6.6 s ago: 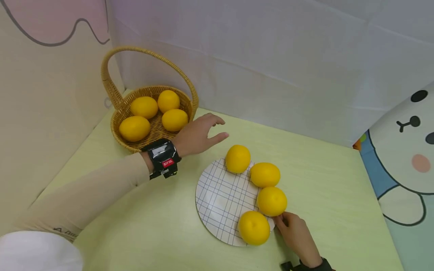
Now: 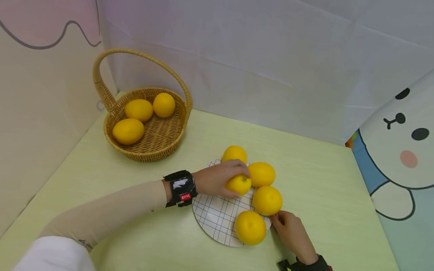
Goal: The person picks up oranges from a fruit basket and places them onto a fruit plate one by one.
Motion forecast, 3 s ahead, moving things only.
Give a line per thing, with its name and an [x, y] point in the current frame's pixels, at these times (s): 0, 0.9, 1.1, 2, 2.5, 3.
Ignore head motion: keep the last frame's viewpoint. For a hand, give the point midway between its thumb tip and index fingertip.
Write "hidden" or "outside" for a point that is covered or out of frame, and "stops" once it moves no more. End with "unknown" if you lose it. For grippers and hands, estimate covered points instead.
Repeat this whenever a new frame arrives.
left hand: [244, 188] [248, 190] [248, 191] [247, 192] [241, 178] unknown

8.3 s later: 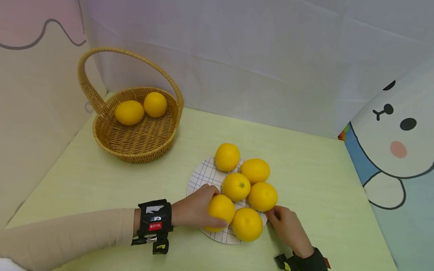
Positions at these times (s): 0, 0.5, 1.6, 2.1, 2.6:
left hand: [223, 211] [230, 215] [230, 211] [228, 202] unknown

